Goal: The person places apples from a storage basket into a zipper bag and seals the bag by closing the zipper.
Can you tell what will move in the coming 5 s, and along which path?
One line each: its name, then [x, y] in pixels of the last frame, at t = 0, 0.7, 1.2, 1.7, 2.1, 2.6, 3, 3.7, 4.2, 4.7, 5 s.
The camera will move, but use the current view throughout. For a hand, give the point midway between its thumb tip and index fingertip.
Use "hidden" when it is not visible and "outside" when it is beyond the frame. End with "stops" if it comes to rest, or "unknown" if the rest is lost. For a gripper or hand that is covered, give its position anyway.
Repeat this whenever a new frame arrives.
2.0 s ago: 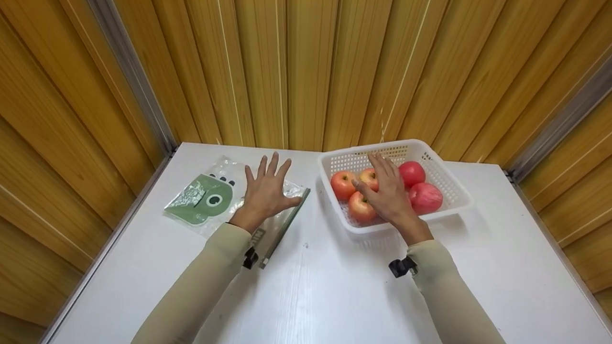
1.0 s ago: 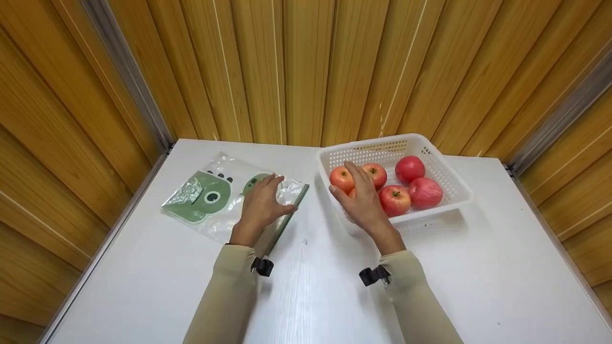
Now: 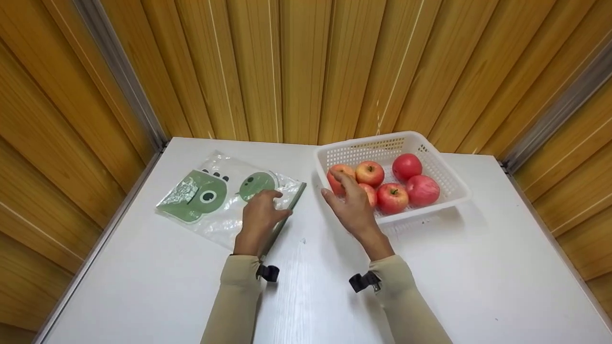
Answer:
clear zipper bag with green dinosaur print: [230, 200] [230, 201] [231, 200] [234, 196] [238, 194] [240, 194] [242, 191] [258, 188] [257, 186] [263, 194] [265, 196]
left hand: [290, 206] [285, 218] [284, 213] [284, 198] [288, 191] [294, 188] [290, 183] [250, 173] [226, 170] [254, 170] [268, 174]
right hand: [332, 183] [328, 185] [321, 187] [307, 194] [300, 192] [297, 186] [298, 185] [317, 182] [325, 183] [319, 183] [318, 181]

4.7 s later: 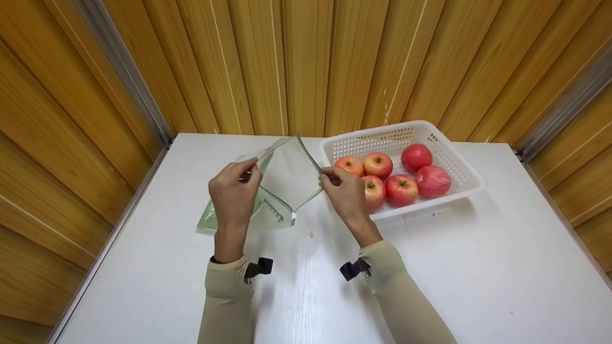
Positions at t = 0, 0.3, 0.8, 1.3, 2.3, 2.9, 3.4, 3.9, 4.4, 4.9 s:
red-yellow apple: [372, 191] [372, 191] [372, 191] [372, 191] [372, 191] [368, 192] [367, 194] [368, 195] [367, 194] [365, 179]
left hand: [259, 164] [272, 168] [269, 167] [272, 167] stops
right hand: [326, 176] [324, 174] [324, 176] [322, 179] [370, 189] [370, 188] [368, 193] [366, 194] [365, 195] [368, 179]

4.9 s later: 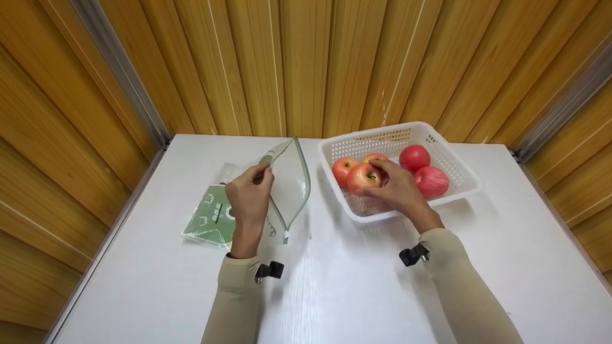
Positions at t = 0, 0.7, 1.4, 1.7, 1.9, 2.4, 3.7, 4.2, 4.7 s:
red-yellow apple: [364, 180] [345, 171] [313, 174] [303, 177] [299, 180] [297, 187] [271, 196] stops
right hand: [367, 180] [352, 171] [320, 175] [310, 179] [304, 182] [299, 189] [324, 181] [344, 178] [364, 176]

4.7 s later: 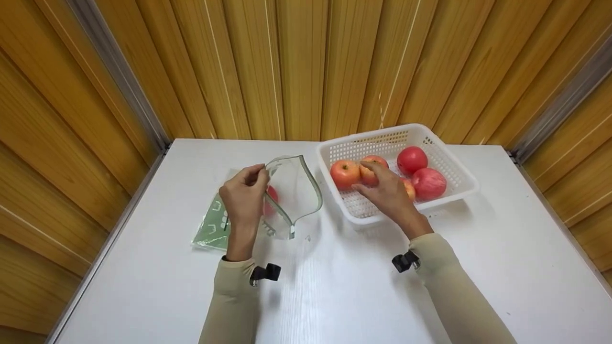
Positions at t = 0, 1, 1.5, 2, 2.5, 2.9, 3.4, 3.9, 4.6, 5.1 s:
red apple with green stem: [405, 190] [405, 190] [397, 193] [396, 193] [396, 192] [395, 190] [395, 181] [394, 178] [377, 175] [356, 175]
right hand: [362, 178] [397, 181] [402, 185] [400, 190] [398, 192] [398, 188] [399, 182] [399, 178] [385, 175] [365, 176]

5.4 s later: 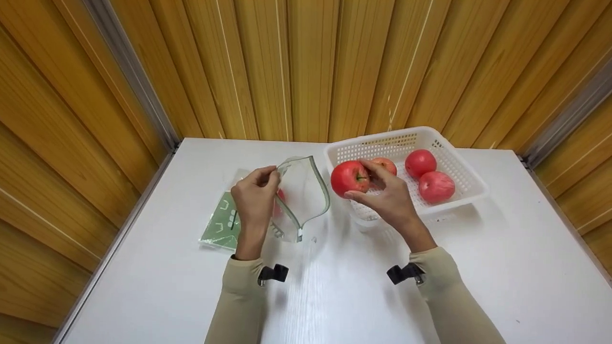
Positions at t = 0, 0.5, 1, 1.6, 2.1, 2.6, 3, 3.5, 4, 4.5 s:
red apple with green stem: [350, 180] [325, 188] [309, 195] [300, 199] [285, 216] stops
right hand: [359, 181] [332, 190] [315, 197] [304, 201] [303, 203] [313, 199] [326, 191] [344, 182] [351, 177] [354, 171]

